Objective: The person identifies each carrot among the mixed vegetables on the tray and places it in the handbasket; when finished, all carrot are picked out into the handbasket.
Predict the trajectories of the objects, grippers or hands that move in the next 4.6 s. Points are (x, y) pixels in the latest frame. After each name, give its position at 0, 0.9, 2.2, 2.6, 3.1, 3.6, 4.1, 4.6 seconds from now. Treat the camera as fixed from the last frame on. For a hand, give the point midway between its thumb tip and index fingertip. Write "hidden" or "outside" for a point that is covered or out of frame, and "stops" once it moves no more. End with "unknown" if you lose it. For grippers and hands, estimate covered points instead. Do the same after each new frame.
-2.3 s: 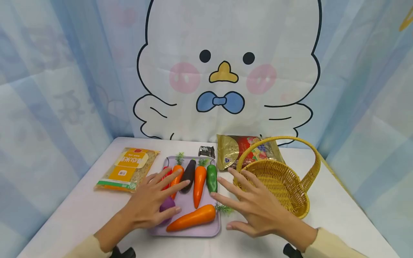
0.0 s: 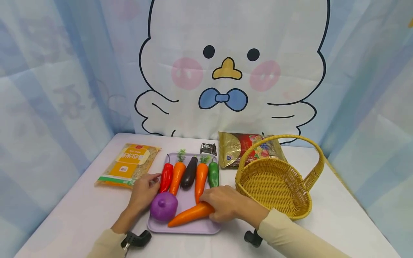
large orange toy carrot: (194, 214) (201, 203) (242, 178) (254, 175) (259, 175) (261, 173) (255, 176) (254, 178)
right hand: (206, 207) (217, 199) (254, 174) (264, 171) (270, 169) (273, 170) (267, 174) (265, 174)

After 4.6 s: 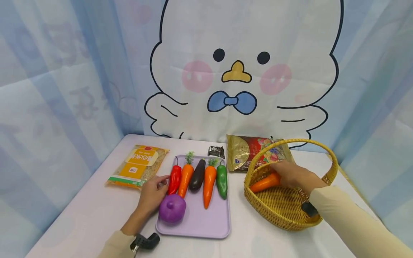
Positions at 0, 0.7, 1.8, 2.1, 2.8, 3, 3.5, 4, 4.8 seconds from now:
right hand: (275, 178) (273, 176) (267, 174) (263, 178) (245, 180) (238, 180) (220, 181) (212, 175) (208, 178)

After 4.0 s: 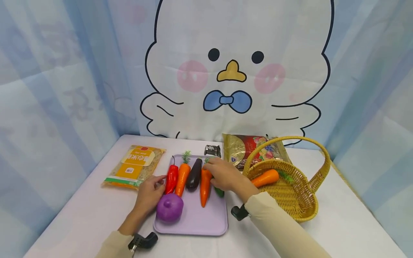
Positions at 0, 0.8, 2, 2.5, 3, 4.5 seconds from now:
right hand: (209, 174) (205, 177) (207, 179) (205, 179) (204, 180) (222, 182)

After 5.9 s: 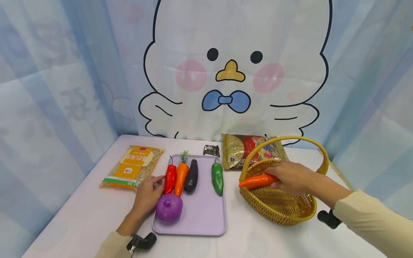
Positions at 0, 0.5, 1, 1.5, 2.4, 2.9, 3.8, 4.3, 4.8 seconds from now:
orange toy carrot: (261, 181) (265, 182) (265, 187) (267, 189) stops
right hand: (268, 181) (274, 185) (275, 191) (271, 190) (264, 177) (255, 172) (219, 171) (204, 167) (189, 169)

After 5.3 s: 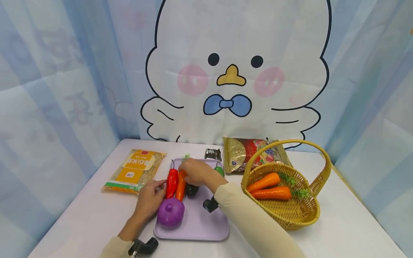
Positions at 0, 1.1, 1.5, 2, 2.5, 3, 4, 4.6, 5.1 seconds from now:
orange toy carrot: (181, 184) (184, 187) (186, 187) (189, 183) (190, 185) (189, 186) (207, 191) (226, 193) (242, 194)
right hand: (184, 175) (186, 183) (187, 181) (192, 175) (194, 176) (195, 178) (214, 188) (233, 192) (251, 194)

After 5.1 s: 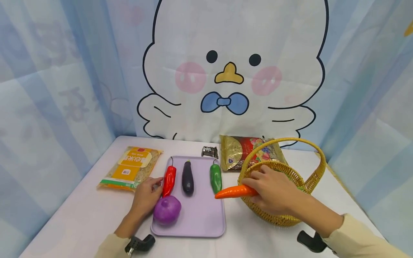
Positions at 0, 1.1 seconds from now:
orange toy carrot: (239, 191) (267, 191)
right hand: (248, 191) (280, 196)

